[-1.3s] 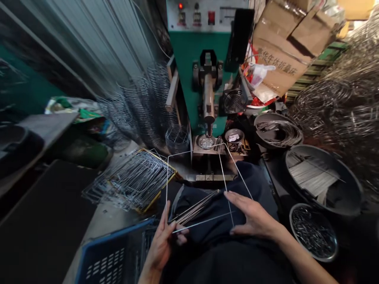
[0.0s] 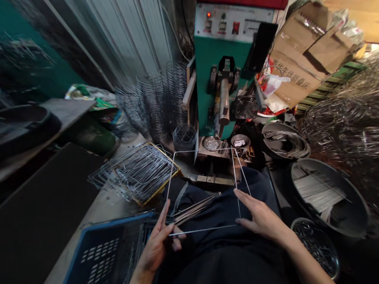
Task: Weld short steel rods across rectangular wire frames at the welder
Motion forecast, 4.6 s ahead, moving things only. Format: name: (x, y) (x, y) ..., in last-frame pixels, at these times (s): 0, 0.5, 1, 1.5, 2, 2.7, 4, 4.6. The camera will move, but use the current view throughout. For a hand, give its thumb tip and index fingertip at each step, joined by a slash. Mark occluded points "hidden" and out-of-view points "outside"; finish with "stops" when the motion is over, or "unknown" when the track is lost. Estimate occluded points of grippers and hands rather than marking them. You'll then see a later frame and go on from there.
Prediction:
rectangular wire frame: (211, 190) (212, 190) (227, 189) (225, 183) (227, 187) (226, 182) (216, 120) (215, 119)
short steel rod: (236, 184) (234, 184) (219, 188) (224, 183) (225, 185) (226, 181) (216, 120) (215, 119)
left hand: (175, 222)/(167, 204) (175, 222)/(167, 203) (193, 215)/(185, 198) (189, 216)/(180, 197) (191, 218)/(182, 197) (191, 214)/(182, 194) (193, 139)/(186, 131) (193, 137)/(185, 129)
right hand: (240, 219)/(234, 191) (241, 218)/(233, 191) (226, 228)/(216, 197) (232, 227)/(222, 196) (238, 229)/(225, 197) (238, 223)/(226, 194) (222, 140)/(219, 132) (222, 138)/(219, 134)

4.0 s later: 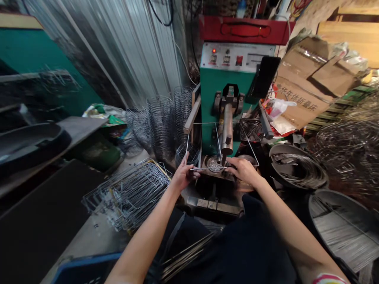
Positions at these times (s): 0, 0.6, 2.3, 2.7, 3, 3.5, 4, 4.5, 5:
rectangular wire frame: (219, 146) (219, 144) hidden (228, 195) (231, 197) (234, 191) (232, 186) (222, 180) (218, 177)
short steel rod: (219, 145) (218, 144) hidden (235, 210) (234, 212) (233, 199) hidden hidden hidden
small metal pin: hidden hidden hidden outside outside (286, 222) (244, 190) (226, 178) (222, 175)
right hand: (226, 168)/(223, 159) (226, 166)/(222, 161) outside outside outside (286, 222)/(284, 225) (244, 192)/(245, 198) (226, 179)/(225, 184) (222, 177)/(222, 181)

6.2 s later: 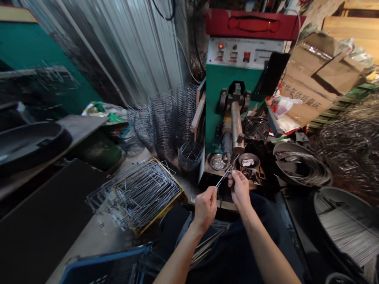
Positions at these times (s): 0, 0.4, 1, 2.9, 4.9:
left hand: (216, 190)/(219, 194) (215, 189)/(219, 192) (217, 186)/(218, 194) (115, 219)/(118, 218) (196, 238)/(194, 234)
right hand: (232, 171)/(232, 175) (231, 170)/(232, 174) (235, 169)/(236, 175) (223, 241)/(222, 239) unknown

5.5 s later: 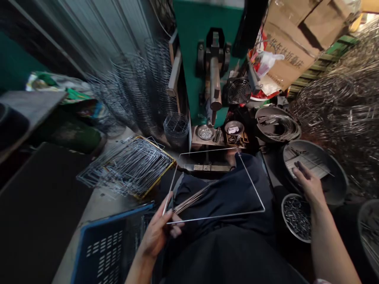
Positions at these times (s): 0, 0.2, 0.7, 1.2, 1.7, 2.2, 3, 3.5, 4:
rectangular wire frame: (212, 184) (201, 175) (216, 178) (221, 174) (222, 175) (220, 172) (219, 169) (218, 160) (207, 108)
short steel rod: (298, 167) (298, 149) (233, 171) (221, 171) (220, 171) (222, 171) (222, 167) (220, 163) (206, 105)
left hand: (174, 211)/(170, 196) (167, 216)/(159, 200) (186, 209)/(176, 192) (192, 205)/(180, 190) (192, 208)/(180, 191) (191, 207)/(179, 189) (190, 204)/(178, 186) (191, 195)/(179, 179) (187, 130)/(177, 121)
right hand: (294, 169)/(297, 163) (288, 168)/(294, 154) (238, 205)/(230, 178) (227, 206)/(220, 178) (229, 218)/(220, 186) (234, 212)/(222, 183) (234, 206)/(222, 179) (229, 197)/(220, 173) (213, 118)/(215, 121)

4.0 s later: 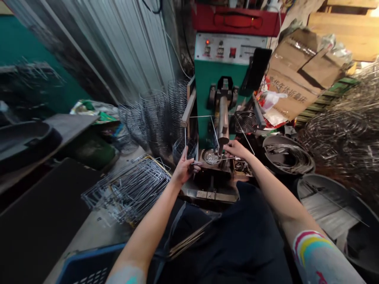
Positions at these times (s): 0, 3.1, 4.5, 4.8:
rectangular wire frame: (216, 139) hidden (222, 173) (217, 169)
small metal pin: hidden hidden (230, 172) (222, 166)
right hand: (221, 148)/(223, 150) (322, 259)/(325, 263) (231, 172)/(232, 178) (222, 166)/(223, 171)

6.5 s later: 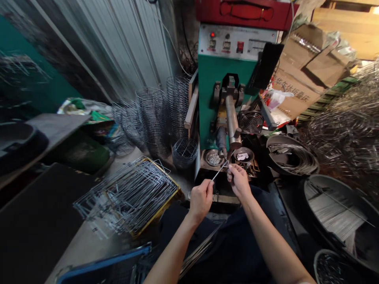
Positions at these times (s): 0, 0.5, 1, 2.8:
rectangular wire frame: (224, 167) (224, 166) (232, 159) hidden
small metal pin: (229, 164) (228, 163) (234, 159) hidden
left hand: (212, 183)/(215, 186) (212, 181)/(215, 185) (217, 174)/(219, 179) (87, 226)/(90, 225)
right hand: (229, 166)/(231, 170) (229, 164)/(229, 168) (234, 159)/(235, 165) (223, 235)/(222, 235)

